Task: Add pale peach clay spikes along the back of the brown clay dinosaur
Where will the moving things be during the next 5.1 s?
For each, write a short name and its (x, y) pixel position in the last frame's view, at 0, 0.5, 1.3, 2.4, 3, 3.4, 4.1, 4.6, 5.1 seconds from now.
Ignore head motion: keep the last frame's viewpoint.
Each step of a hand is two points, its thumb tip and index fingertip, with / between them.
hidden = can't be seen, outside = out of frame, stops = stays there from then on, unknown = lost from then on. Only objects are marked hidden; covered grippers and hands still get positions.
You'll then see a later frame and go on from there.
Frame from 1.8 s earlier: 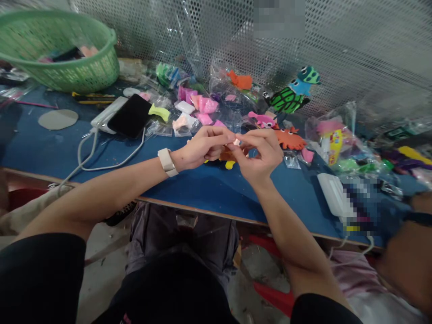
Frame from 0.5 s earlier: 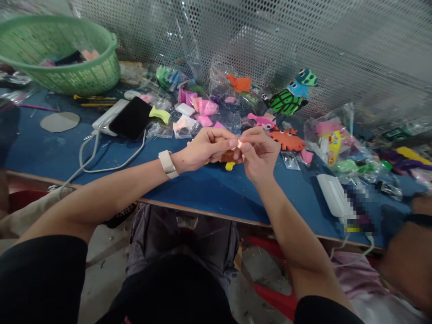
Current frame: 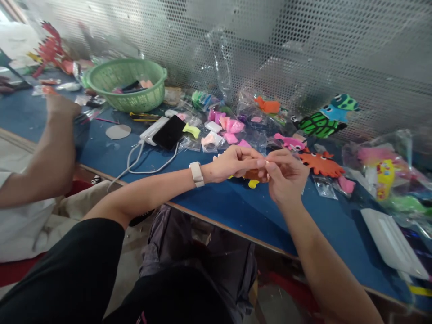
small pale peach clay piece: (267, 162) (264, 167) (264, 166) (280, 155) (282, 150) (281, 149) (260, 157) (256, 158) (251, 160)
left hand: (272, 165)/(264, 168) (272, 168)/(258, 171) (270, 165)/(256, 170) (233, 130)/(223, 141) (233, 131)/(225, 143) (235, 133)/(229, 145) (237, 136)/(224, 147) (239, 144)/(235, 149) (244, 162)/(251, 156)
right hand: (263, 164)/(264, 162) (250, 169)/(259, 163) (250, 169)/(258, 161) (286, 150)/(277, 150) (286, 145)/(279, 143) (283, 146)/(280, 146) (259, 156)/(260, 156) (257, 159)/(256, 154) (253, 163)/(255, 152)

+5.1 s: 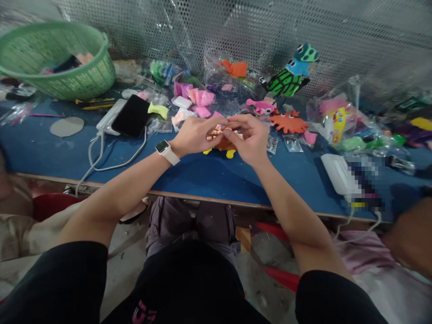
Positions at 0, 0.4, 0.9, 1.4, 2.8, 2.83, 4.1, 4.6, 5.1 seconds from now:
left hand: (218, 134)/(224, 126) (220, 130)/(226, 127) (227, 128)/(223, 124) (219, 130)/(224, 125) (224, 128)/(225, 124) (224, 128)/(225, 124) (212, 118)/(215, 114) (209, 117)/(215, 115) (208, 115)/(214, 114)
right hand: (224, 131)/(226, 120) (222, 132)/(224, 119) (228, 127)/(228, 119) (222, 132)/(227, 119) (231, 124)/(232, 117) (231, 124)/(232, 118) (224, 136)/(220, 127) (223, 137)/(219, 129) (222, 142)/(224, 136)

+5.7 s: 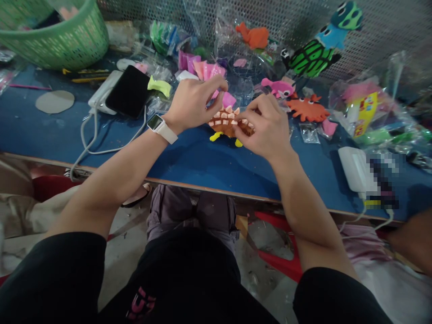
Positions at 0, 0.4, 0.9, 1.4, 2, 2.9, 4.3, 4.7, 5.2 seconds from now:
small pale peach clay piece: (234, 123) (234, 122) (233, 121) (233, 122) (233, 120) hidden (246, 107) (245, 109) (242, 109)
left hand: (220, 97)/(224, 94) (220, 96)/(224, 95) (221, 99)/(225, 96) (219, 97)/(225, 97) (221, 97)/(223, 97) (229, 93)/(252, 72) (248, 110)/(245, 110) (249, 113)/(243, 111) (248, 113)/(246, 116)
right hand: (236, 123)/(235, 122) (237, 122)/(233, 120) (239, 121)/(234, 121) (236, 122)/(233, 120) (241, 119)/(229, 121) (231, 118)/(223, 100) (246, 113)/(243, 103) (245, 112)/(244, 104) (244, 117)/(240, 107)

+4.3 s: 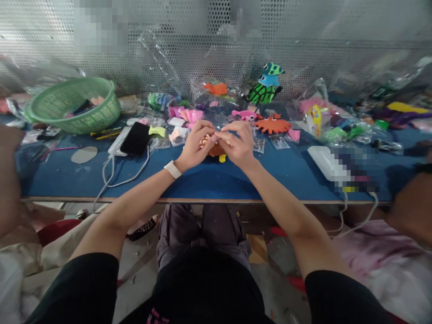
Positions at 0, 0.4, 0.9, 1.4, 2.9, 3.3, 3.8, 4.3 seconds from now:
left hand: (217, 137)/(217, 137) (218, 138)/(217, 138) (216, 139)/(218, 141) (218, 145)/(217, 141) (222, 148)/(215, 138) (218, 140)/(215, 140) stops

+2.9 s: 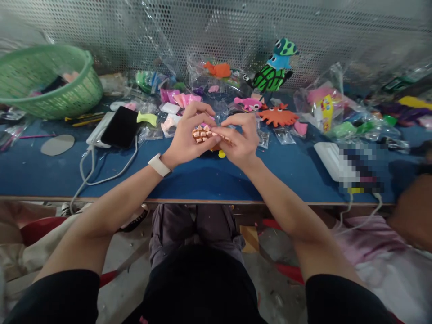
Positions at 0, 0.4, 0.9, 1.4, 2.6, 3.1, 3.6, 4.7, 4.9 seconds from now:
small pale peach clay piece: (215, 132) (216, 127) stops
left hand: (224, 143)/(215, 130) (219, 133)/(215, 131) (217, 131)/(214, 131) (218, 132)/(215, 132) (217, 128)/(214, 126) (215, 123)/(216, 120) (216, 124)/(218, 121) (221, 130)/(219, 130) (218, 126)/(218, 127)
right hand: (216, 136)/(210, 128) (216, 131)/(212, 126) (216, 130)/(213, 126) (216, 129)/(214, 126) (216, 127)/(215, 125) (218, 124)/(217, 121) (218, 125)/(215, 122) stops

